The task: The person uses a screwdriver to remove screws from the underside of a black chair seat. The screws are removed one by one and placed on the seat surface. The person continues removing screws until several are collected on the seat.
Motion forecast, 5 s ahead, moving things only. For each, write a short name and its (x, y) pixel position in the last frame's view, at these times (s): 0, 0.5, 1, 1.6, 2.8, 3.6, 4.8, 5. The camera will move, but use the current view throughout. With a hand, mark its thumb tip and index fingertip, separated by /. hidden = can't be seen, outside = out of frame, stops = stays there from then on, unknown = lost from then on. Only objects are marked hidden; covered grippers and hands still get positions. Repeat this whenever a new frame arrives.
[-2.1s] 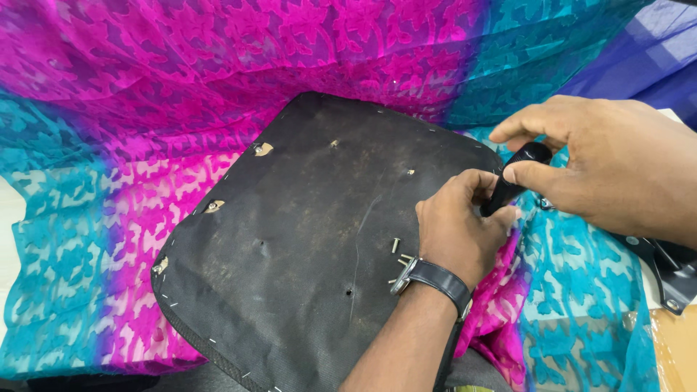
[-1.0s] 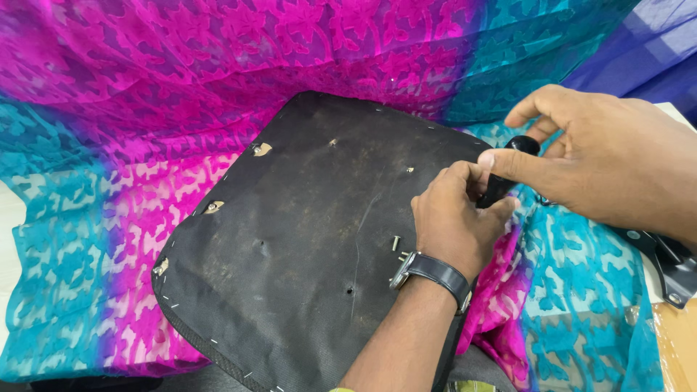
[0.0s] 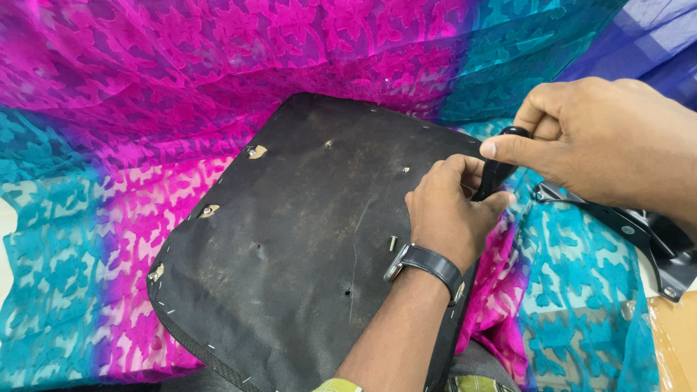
black-handled screwdriver: (493, 176) (498, 175) (493, 170) (501, 178) (506, 169) (506, 187) stops
left hand: (511, 202)/(484, 182) (513, 198)/(486, 172) (502, 199)/(488, 181) (510, 203)/(489, 180) (515, 207)/(485, 184) (521, 223)/(488, 195) (508, 212)/(492, 177) (515, 217)/(480, 204)
right hand: (505, 155)/(539, 148) (499, 151)/(508, 134) (511, 158)/(503, 126) (485, 158)/(490, 106) (504, 151)/(555, 148) (527, 193)/(502, 173) (511, 167)/(532, 145) (484, 172)/(550, 181)

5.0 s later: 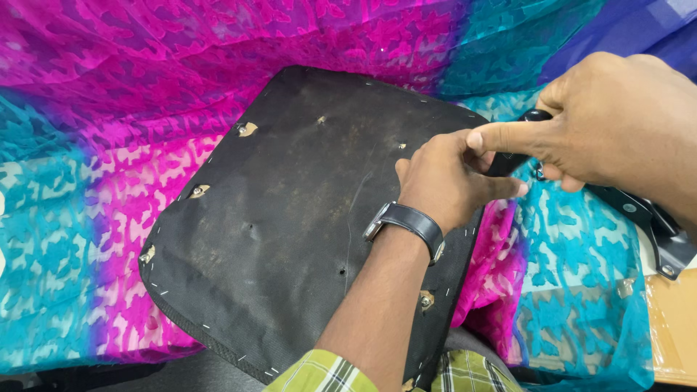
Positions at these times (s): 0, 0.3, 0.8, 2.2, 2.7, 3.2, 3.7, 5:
left hand: (517, 196)/(481, 183) (508, 188)/(501, 157) (506, 187)/(488, 169) (530, 194)/(495, 164) (508, 193)/(497, 142) (508, 186)/(500, 148) (524, 192)/(490, 156) (534, 191)/(494, 140)
right hand: (486, 149)/(555, 158) (523, 149)/(514, 120) (505, 147)/(536, 107) (494, 139)/(552, 151) (523, 140)/(548, 109) (504, 152)/(508, 92) (502, 134)/(572, 147) (514, 133)/(544, 126)

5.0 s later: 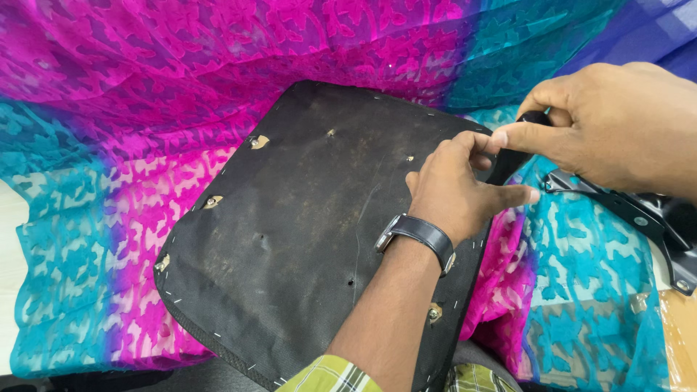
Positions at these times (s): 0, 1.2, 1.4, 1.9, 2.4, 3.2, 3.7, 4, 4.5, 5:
left hand: (536, 200)/(495, 150) (518, 190)/(497, 151) (515, 191)/(490, 158) (530, 203)/(491, 156) (529, 199)/(502, 141) (516, 190)/(491, 155) (509, 191)/(489, 157) (518, 194)/(484, 151) (517, 199)/(483, 148) (519, 204)/(481, 146)
right hand: (515, 143)/(545, 136) (511, 145)/(535, 117) (502, 145)/(558, 134) (505, 145)/(547, 146) (529, 144)/(525, 117) (508, 152)/(543, 124) (496, 152)/(531, 112) (498, 146)/(526, 111) (499, 153)/(526, 129) (517, 143)/(535, 117)

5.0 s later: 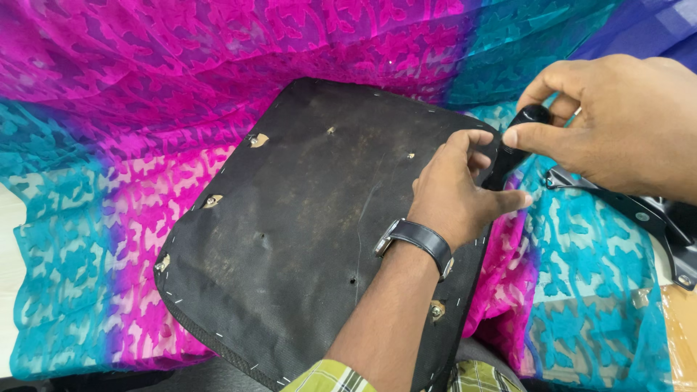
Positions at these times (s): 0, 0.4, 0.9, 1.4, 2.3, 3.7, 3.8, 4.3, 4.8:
black-handled screwdriver: (506, 161) (515, 162) (515, 163) (515, 162) (522, 162) (517, 161) (516, 163) (531, 165) (509, 173)
left hand: (526, 203)/(486, 144) (522, 202)/(489, 139) (521, 203)/(494, 138) (522, 207)/(496, 141) (524, 204)/(501, 144) (535, 202)/(495, 167) (540, 203)/(496, 177) (521, 205)/(517, 178) (529, 200)/(491, 178)
right hand: (523, 141)/(542, 114) (522, 146)/(528, 124) (511, 150)/(504, 105) (519, 159)/(518, 115) (521, 168)/(554, 113) (518, 147)/(540, 111) (515, 146)/(564, 133) (545, 172)/(536, 134) (505, 144)/(551, 172)

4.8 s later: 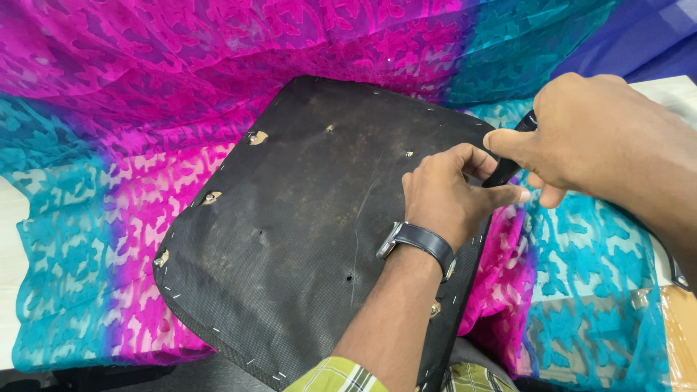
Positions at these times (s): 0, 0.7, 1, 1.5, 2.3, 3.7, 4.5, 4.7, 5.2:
black-handled screwdriver: (505, 170) (513, 168) (507, 169) (525, 160) (512, 164) (514, 151) (507, 162) (513, 161) (498, 158)
left hand: (525, 197)/(488, 175) (504, 209)/(491, 190) (530, 201)/(489, 175) (510, 206)/(510, 182) (536, 201)/(492, 173) (509, 191)/(501, 159) (520, 189)/(492, 162) (514, 189)/(505, 161) (499, 201)/(483, 173)
right hand: (501, 141)/(547, 169) (512, 173)/(528, 147) (509, 144)/(552, 182) (509, 178)/(533, 116) (493, 131)/(562, 177) (503, 163)/(515, 91) (517, 132)/(568, 171) (527, 170)/(515, 153) (502, 158)/(549, 148)

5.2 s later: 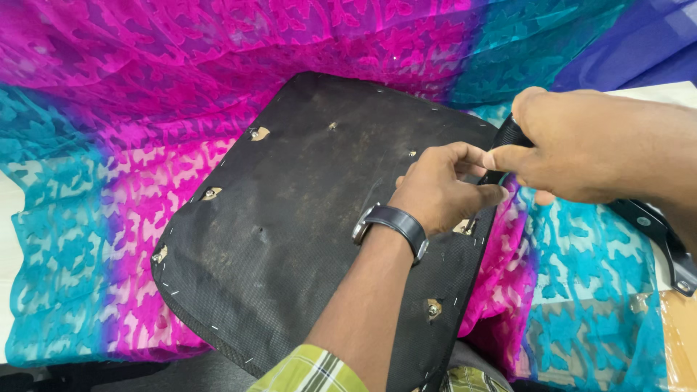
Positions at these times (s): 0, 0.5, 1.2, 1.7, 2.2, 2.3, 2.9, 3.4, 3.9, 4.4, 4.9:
black-handled screwdriver: (500, 159) (516, 173) (510, 178) (495, 170) (503, 174) (502, 173) (498, 174) (494, 174) (497, 172) (484, 175) (501, 188)
left hand: (500, 202)/(484, 173) (470, 233)/(474, 226) (466, 237)/(465, 226) (466, 230)/(466, 222) (465, 228)/(469, 221) (466, 227)/(469, 220) (468, 226)/(462, 226) (464, 229)/(459, 225) (467, 228)/(463, 224) (472, 231)/(466, 227) (470, 238)/(467, 236)
right hand: (504, 159)/(550, 149) (512, 145)/(576, 180) (509, 156)/(567, 174) (498, 176)/(504, 160) (499, 162)/(534, 167) (497, 159)/(543, 180) (494, 154)/(526, 161) (498, 167)/(509, 155) (492, 113)/(528, 142) (476, 175)/(479, 143) (513, 162)/(560, 142)

